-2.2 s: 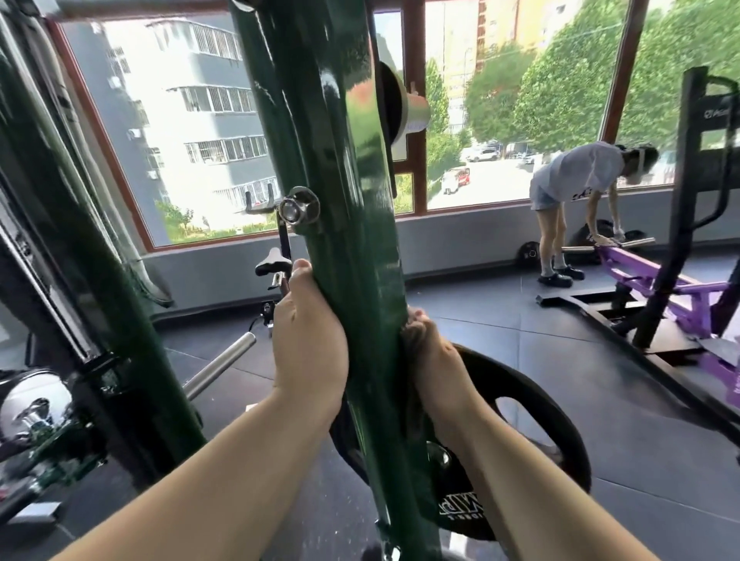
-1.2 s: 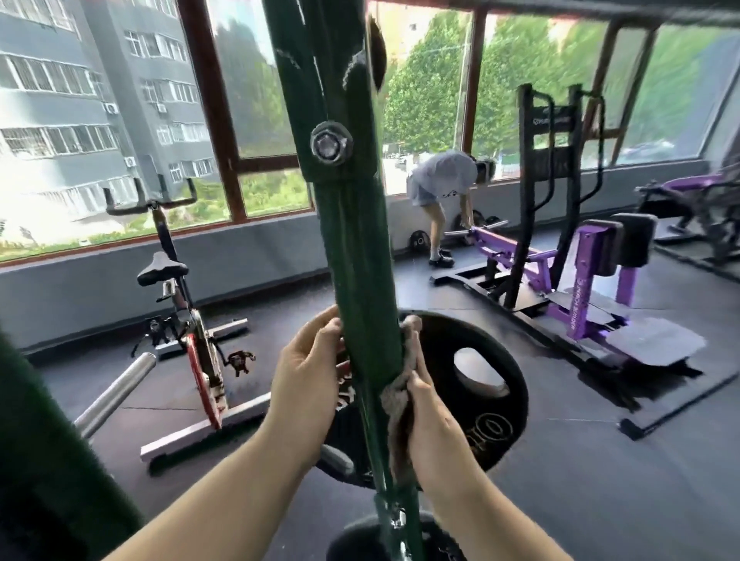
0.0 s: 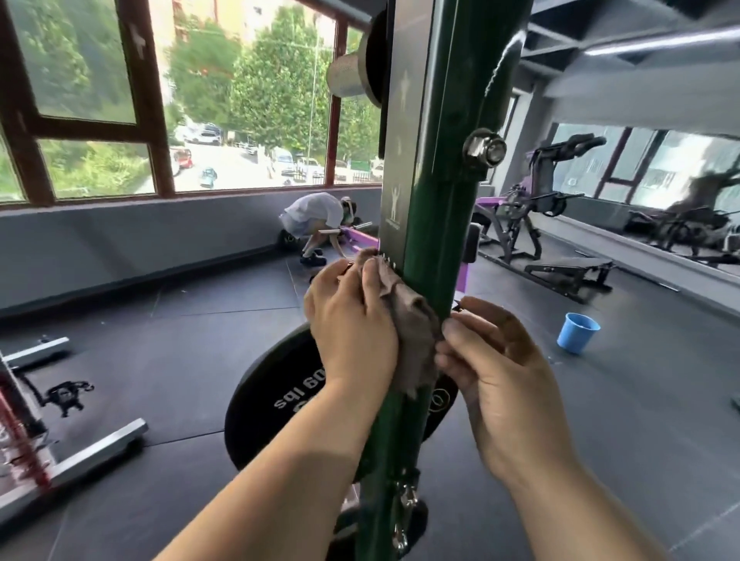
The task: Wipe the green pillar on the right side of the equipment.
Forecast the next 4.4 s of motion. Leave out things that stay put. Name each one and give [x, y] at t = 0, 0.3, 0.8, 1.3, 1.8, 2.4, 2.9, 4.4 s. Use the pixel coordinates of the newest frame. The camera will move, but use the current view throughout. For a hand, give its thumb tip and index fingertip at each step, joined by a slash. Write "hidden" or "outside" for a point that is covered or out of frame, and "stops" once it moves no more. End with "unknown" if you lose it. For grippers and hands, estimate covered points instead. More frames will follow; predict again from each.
small gray-brown cleaning cloth: [408, 326] [423, 315] [410, 327] [424, 276] [385, 292] [397, 350] [391, 400] [447, 382]
left hand: [367, 264]/[370, 249] [415, 257]/[378, 215] [379, 252]/[409, 255] [442, 254]/[360, 193] [369, 237]/[393, 270] [381, 341]/[370, 300] [380, 392]/[377, 352] [365, 397]/[374, 373]
right hand: [443, 328]/[454, 308] [462, 322]/[445, 309] [447, 356]/[439, 320] [448, 370]/[436, 342] [437, 403]/[426, 375] [419, 414]/[414, 388] [419, 424]/[421, 389] [444, 390]/[450, 358]

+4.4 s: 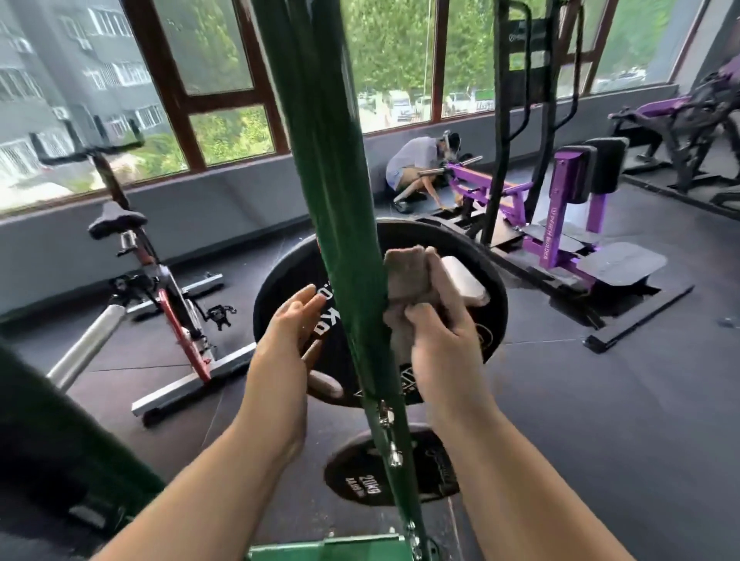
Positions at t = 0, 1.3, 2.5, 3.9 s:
small gray-brown cleaning cloth: [405, 295] [390, 292] [411, 371] [382, 377]
left hand: [302, 301]/[326, 281] [302, 268]/[367, 258] [348, 356]/[361, 337] [329, 400]/[348, 381]
right hand: [409, 307]/[403, 266] [374, 264]/[354, 286] [399, 377]/[383, 344] [372, 379]/[396, 337]

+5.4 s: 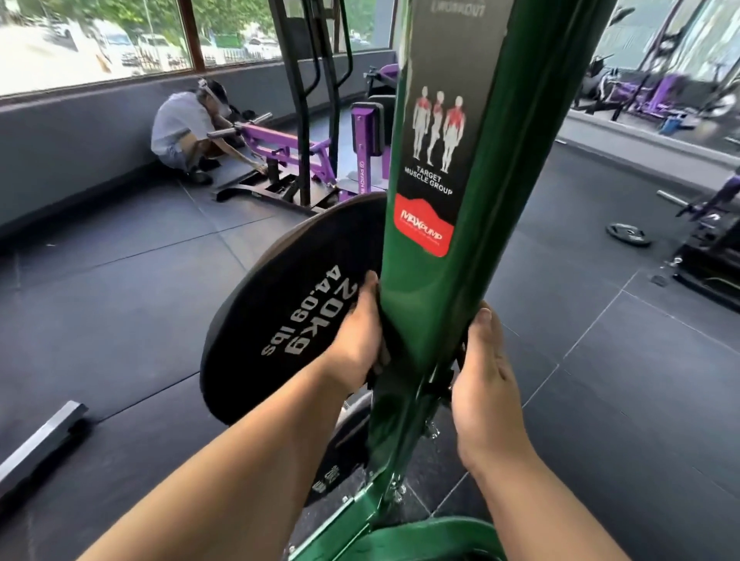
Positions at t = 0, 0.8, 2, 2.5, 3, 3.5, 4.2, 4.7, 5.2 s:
small gray-brown cleaning cloth: [379, 359] [402, 367] [395, 381] [391, 382] [386, 351] [392, 394] [388, 369] [395, 369] [378, 386]
left hand: [371, 269]/[397, 334] [406, 374]/[388, 319] [408, 390]/[408, 401] [399, 393]/[385, 362] [390, 366]/[381, 328] [400, 404]/[386, 370] [395, 383]/[377, 350] [399, 384]/[382, 351] [386, 397]/[359, 365]
right hand: [478, 315]/[446, 292] [457, 359]/[440, 333] [463, 406]/[429, 369] [442, 407]/[437, 379] [439, 413]/[433, 416] [433, 420]/[435, 422] [429, 412]/[416, 403] [429, 409]/[417, 395] [428, 416]/[417, 395]

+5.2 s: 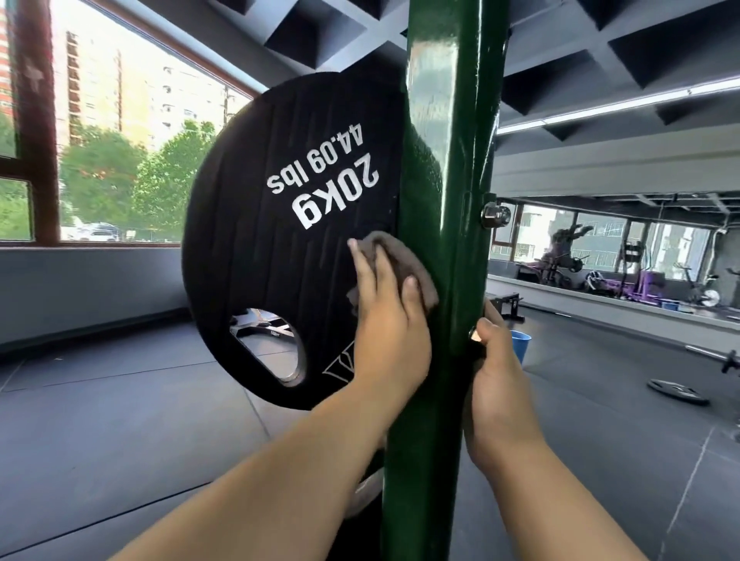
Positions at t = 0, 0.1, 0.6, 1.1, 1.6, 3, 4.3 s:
small gray-brown cleaning cloth: [399, 268] [402, 275] [398, 346] [412, 218] [430, 242] hidden [434, 215]
left hand: [409, 279]/[375, 239] [408, 288]/[378, 253] [380, 316]/[408, 342] [427, 214]/[403, 173] [437, 241]/[410, 195] [451, 163]/[428, 158] [414, 232]/[424, 246]
right hand: [470, 319]/[451, 286] [470, 318]/[453, 286] [471, 316]/[457, 287] [470, 317]/[444, 287] [486, 313]/[465, 279] [446, 267]/[429, 269] [450, 253]/[436, 205]

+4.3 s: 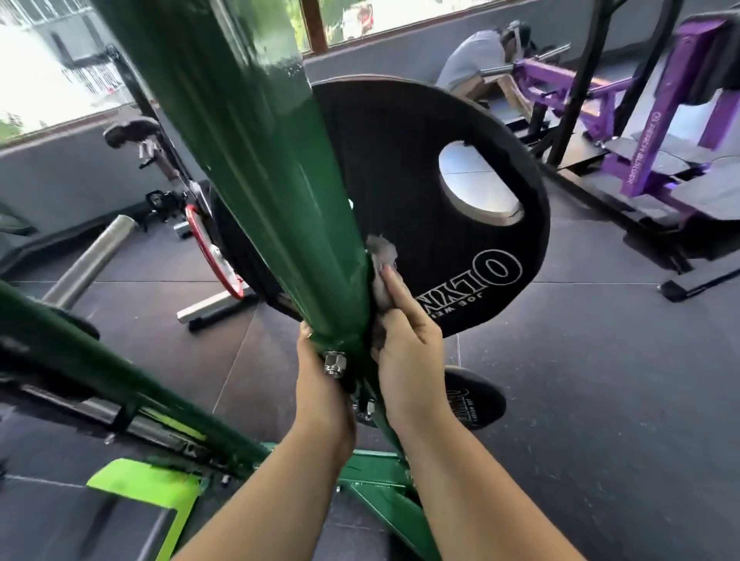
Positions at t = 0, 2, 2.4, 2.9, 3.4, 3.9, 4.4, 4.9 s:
small gray-brown cleaning cloth: [380, 278] [406, 381] [405, 372] [411, 388] [408, 415] [379, 447] [374, 430] [389, 412]
left hand: [318, 321]/[362, 309] [354, 397]/[364, 385] [366, 414]/[384, 399] [362, 415]/[383, 407] [366, 419]/[384, 404] [355, 462]/[371, 463] [365, 401]/[373, 386] [385, 367]/[408, 391]
right hand: [381, 326]/[373, 276] [409, 374]/[392, 352] [398, 395]/[397, 359] [412, 410]/[411, 376] [408, 412]/[413, 381] [377, 444]/[397, 413] [382, 447]/[403, 423] [402, 439]/[395, 411]

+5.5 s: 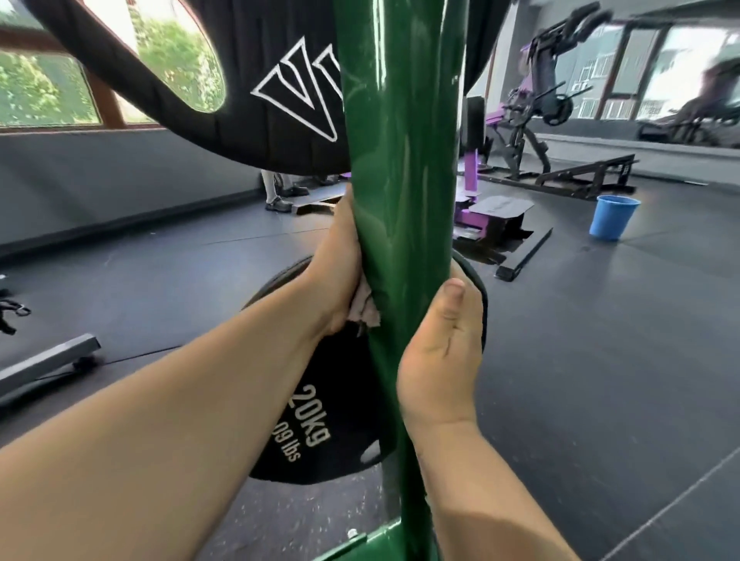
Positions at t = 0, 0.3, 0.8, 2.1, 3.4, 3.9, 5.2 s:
small gray-brown cleaning cloth: [363, 301] [366, 248] [375, 258] [388, 369] [457, 355] [426, 335] [452, 486]
left hand: [372, 189]/[414, 246] [347, 210]/[383, 180] [353, 200]/[365, 196] [397, 387]/[384, 326] [418, 317]/[423, 306] [368, 302]/[416, 322] [390, 439]/[387, 395]
right hand: [463, 276]/[426, 237] [456, 277]/[429, 256] [443, 322]/[427, 284] [460, 374]/[442, 400] [453, 319]/[416, 304] [422, 315]/[401, 316] [441, 457]/[424, 452]

